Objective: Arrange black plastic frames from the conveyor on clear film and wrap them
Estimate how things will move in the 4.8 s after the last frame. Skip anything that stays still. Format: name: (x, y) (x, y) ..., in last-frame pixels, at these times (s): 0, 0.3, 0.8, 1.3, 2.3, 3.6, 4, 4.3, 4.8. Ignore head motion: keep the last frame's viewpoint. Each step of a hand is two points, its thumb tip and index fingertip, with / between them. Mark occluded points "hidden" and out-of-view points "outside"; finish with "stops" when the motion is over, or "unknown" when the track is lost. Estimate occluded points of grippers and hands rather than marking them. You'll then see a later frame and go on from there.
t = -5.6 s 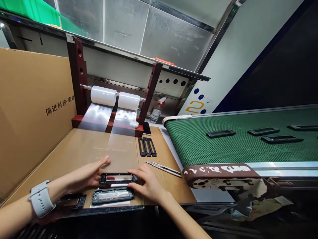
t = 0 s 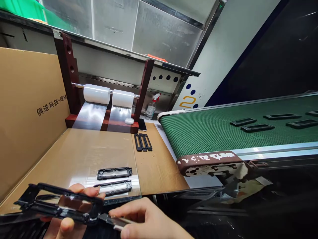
black plastic frame: hidden hidden hidden outside outside (81, 219) (110, 170) (114, 170) (115, 175)
metal utility knife: (117, 222) (150, 164) (158, 159) stops
red air blow gun: hidden hidden hidden (54, 219) (42, 226) hidden hidden hidden hidden
right hand: outside/(107, 218) (148, 167)/(143, 159) outside/(90, 212) (36, 228)/(39, 219) outside (88, 236)/(92, 201) (133, 174)/(127, 160) (135, 174)/(131, 160) (137, 177)/(132, 163)

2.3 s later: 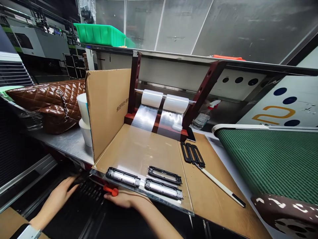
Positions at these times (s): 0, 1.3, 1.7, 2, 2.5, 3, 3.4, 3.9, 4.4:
black plastic frame: (76, 182) (141, 202) (169, 171) (171, 173) (172, 178) (173, 178) (165, 191) (139, 162) (128, 166)
red air blow gun: (111, 191) hidden hidden hidden hidden hidden hidden (117, 186) (117, 186)
left hand: (79, 182)/(79, 178) (133, 203)/(144, 185) (157, 173)/(161, 157) (157, 171)/(162, 156) (155, 170)/(163, 160) (156, 171)/(166, 160) (145, 174)/(160, 170) (121, 135)/(121, 140) (123, 144)/(125, 150)
right hand: (104, 197)/(101, 196) (155, 222)/(156, 193) (200, 186)/(195, 169) (200, 187)/(198, 170) (201, 191)/(200, 174) (202, 193)/(200, 175) (193, 202)/(179, 199) (149, 172)/(148, 162) (138, 172)/(135, 163)

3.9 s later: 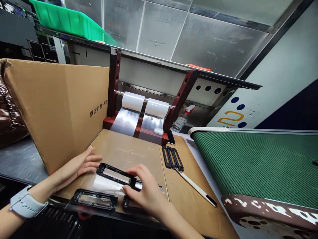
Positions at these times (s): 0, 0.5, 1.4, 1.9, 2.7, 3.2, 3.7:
black plastic frame: (116, 175) (103, 182) stops
black plastic frame: (178, 159) (178, 159) (178, 159) (178, 159) (157, 203) (149, 209) (146, 215)
left hand: (94, 145)/(96, 149) (96, 156)/(101, 162) unknown
right hand: (127, 188)/(125, 176) (115, 189)/(111, 178) (182, 160)/(181, 157) (179, 160)/(182, 157) (188, 222)/(188, 203) (178, 233)/(177, 205) outside/(172, 212)

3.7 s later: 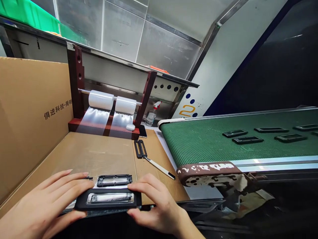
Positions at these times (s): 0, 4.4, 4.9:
black plastic frame: (109, 199) hidden (93, 199)
metal utility knife: (160, 168) (142, 180) (159, 166)
right hand: (129, 210)/(128, 188) (145, 182)/(138, 178) (112, 221)/(117, 188)

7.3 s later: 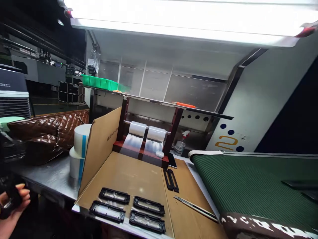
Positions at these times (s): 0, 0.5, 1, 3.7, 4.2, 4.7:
black plastic frame: hidden (42, 228) (50, 233) (148, 221) (149, 223) (141, 219)
red air blow gun: hidden (95, 230) (94, 238) hidden hidden hidden

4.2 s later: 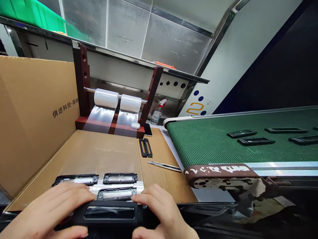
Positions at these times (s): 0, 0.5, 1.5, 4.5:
black plastic frame: (109, 214) (103, 205) (85, 165) (76, 183)
black plastic frame: (148, 147) (148, 147) (148, 147) (118, 147)
right hand: outside/(132, 202) (114, 229)/(117, 216) (96, 171)/(97, 161) (161, 191)/(173, 173)

